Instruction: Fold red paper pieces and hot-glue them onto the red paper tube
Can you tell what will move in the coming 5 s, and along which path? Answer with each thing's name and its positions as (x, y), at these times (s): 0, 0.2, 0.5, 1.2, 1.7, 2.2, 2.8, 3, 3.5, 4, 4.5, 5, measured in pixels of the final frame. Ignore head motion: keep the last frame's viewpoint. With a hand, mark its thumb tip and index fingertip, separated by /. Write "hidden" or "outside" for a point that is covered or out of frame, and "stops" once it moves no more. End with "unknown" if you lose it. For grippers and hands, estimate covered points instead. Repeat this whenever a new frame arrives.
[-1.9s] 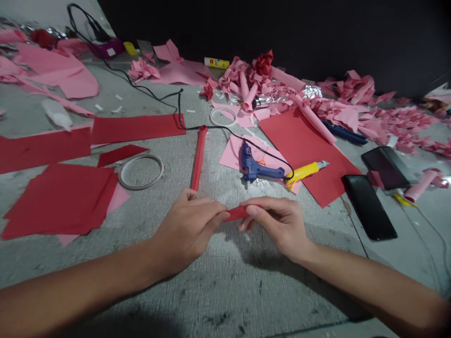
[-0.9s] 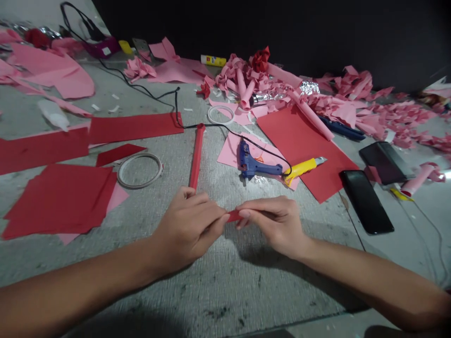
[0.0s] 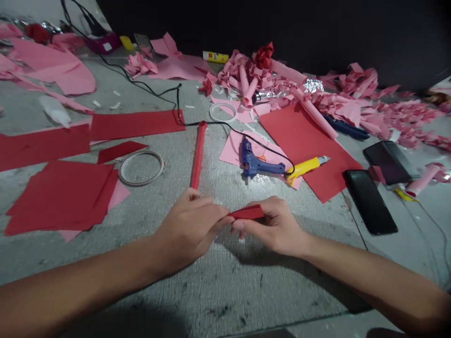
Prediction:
small folded red paper strip: (240, 214) (240, 212) (239, 210) (237, 221) (232, 239) (200, 183) (232, 209) (230, 212) (227, 213) (230, 211) (235, 207) (236, 200)
left hand: (228, 216)/(225, 225) (230, 214)/(225, 221) (230, 213)/(225, 222) (236, 223)/(226, 236) (238, 230)/(227, 226) (180, 164)/(183, 181) (222, 202)/(221, 209) (220, 207)/(220, 215) (233, 227)/(232, 206) (218, 214)/(238, 201) (221, 203)/(225, 198) (220, 194)/(214, 204)
right hand: (230, 228)/(233, 234) (236, 220)/(235, 232) (242, 213)/(236, 226) (244, 210)/(245, 219) (229, 238)/(235, 251) (238, 225)/(236, 238) (241, 212)/(236, 219) (242, 214)/(229, 206) (233, 230)/(224, 206) (239, 221)/(227, 211) (243, 207)/(237, 205) (246, 197)/(244, 196)

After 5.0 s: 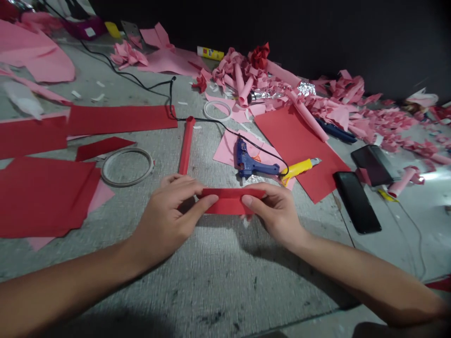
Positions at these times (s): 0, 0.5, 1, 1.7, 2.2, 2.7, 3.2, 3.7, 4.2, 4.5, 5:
small folded red paper strip: (231, 201) (227, 200) (226, 207) (224, 212) (223, 209) (227, 209) (228, 212) stops
left hand: (214, 195)/(208, 206) (223, 215)/(222, 209) (210, 216)/(212, 216) (211, 222)/(215, 224) (207, 210)/(214, 213) (207, 262)/(224, 232) (203, 270)/(222, 235) (205, 283)/(223, 252) (204, 280)/(221, 251) (206, 272)/(223, 247) (206, 271)/(223, 241)
right hand: (242, 198)/(239, 197) (242, 197)/(236, 185) (246, 213)/(241, 211) (243, 224)/(237, 226) (250, 219)/(233, 217) (251, 220)/(236, 216) (255, 225)/(241, 223) (254, 226)/(240, 224) (253, 223)/(240, 223) (254, 226)/(237, 223) (255, 228)/(240, 224)

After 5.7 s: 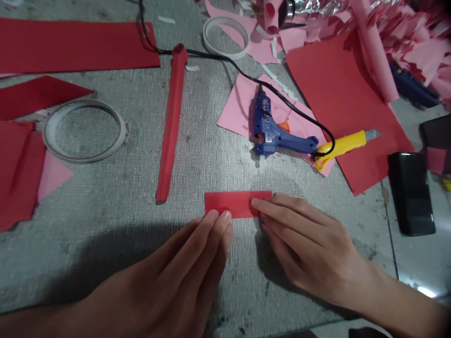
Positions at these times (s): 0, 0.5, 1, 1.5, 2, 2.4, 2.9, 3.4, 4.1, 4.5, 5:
small folded red paper strip: (238, 204) (238, 204) (238, 203) (237, 204) (240, 204) (241, 211) (237, 265) (238, 244) (232, 240) (228, 237) (232, 237)
left hand: (208, 287)/(230, 243) (218, 270)/(230, 235) (216, 280)/(231, 234) (210, 272)/(229, 230) (193, 265)/(228, 231) (221, 245)/(237, 219) (235, 310)/(241, 247) (226, 268)/(225, 245) (219, 244)/(226, 248) (216, 287)/(229, 266) (213, 306)/(227, 267)
right hand: (271, 231)/(257, 226) (276, 226)/(259, 219) (246, 247)/(237, 217) (263, 236)/(253, 218) (276, 232)/(262, 222) (261, 272)/(257, 255) (257, 263)/(248, 257) (256, 255)/(250, 245) (263, 247)/(242, 241) (263, 251)/(241, 240) (271, 251)/(253, 245)

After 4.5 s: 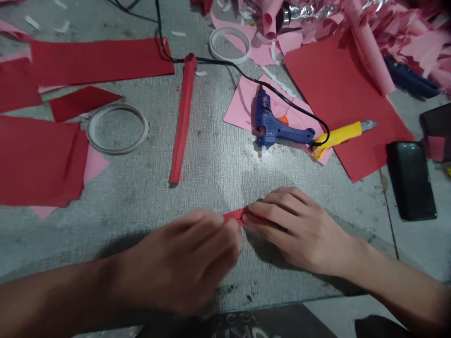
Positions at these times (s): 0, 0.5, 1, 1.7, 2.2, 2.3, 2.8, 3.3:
left hand: (225, 253)/(236, 241) (223, 269)/(233, 242) (220, 262)/(231, 236) (223, 259)/(231, 236) (222, 246)/(234, 222) (219, 247)/(232, 224) (200, 251)/(219, 229) (199, 249)/(216, 223)
right hand: (265, 228)/(246, 220) (272, 228)/(257, 223) (278, 221)/(255, 221) (277, 224)/(258, 226) (280, 227)/(259, 227) (281, 228)/(260, 229) (288, 226)/(267, 225) (254, 240)/(237, 226)

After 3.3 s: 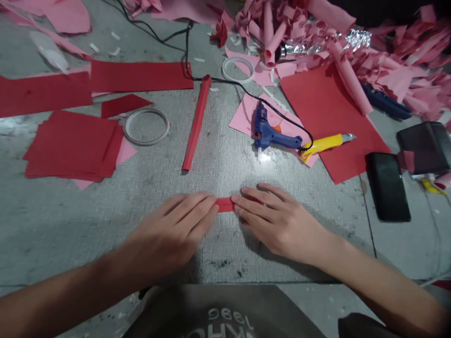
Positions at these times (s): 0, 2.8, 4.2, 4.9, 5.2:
small folded red paper strip: (228, 204) (224, 195) (227, 194) (231, 193) (232, 191)
left hand: (201, 223)/(217, 207) (223, 212)/(227, 194) (224, 197)/(227, 191) (223, 203)/(219, 198) (221, 200)/(219, 198)
right hand: (247, 223)/(233, 211) (246, 201)/(240, 201) (249, 198)/(241, 200) (250, 197)/(248, 199) (249, 199)/(247, 200)

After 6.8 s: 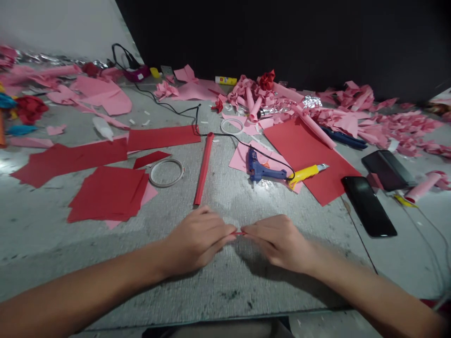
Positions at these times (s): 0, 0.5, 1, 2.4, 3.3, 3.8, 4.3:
small folded red paper strip: (238, 233) (237, 239) (238, 248) (227, 233) (222, 231) (220, 253) (221, 249)
left hand: (231, 237)/(234, 236) (230, 238)/(227, 246) (234, 249)/(230, 253) (232, 229)/(248, 218) (232, 234)/(247, 224) (235, 252)/(250, 231) (235, 247)/(248, 228)
right hand: (250, 237)/(239, 240) (248, 242)/(241, 245) (244, 252)/(238, 254) (223, 237)/(223, 252) (222, 238)/(219, 257) (220, 245)/(220, 265) (219, 245)/(220, 267)

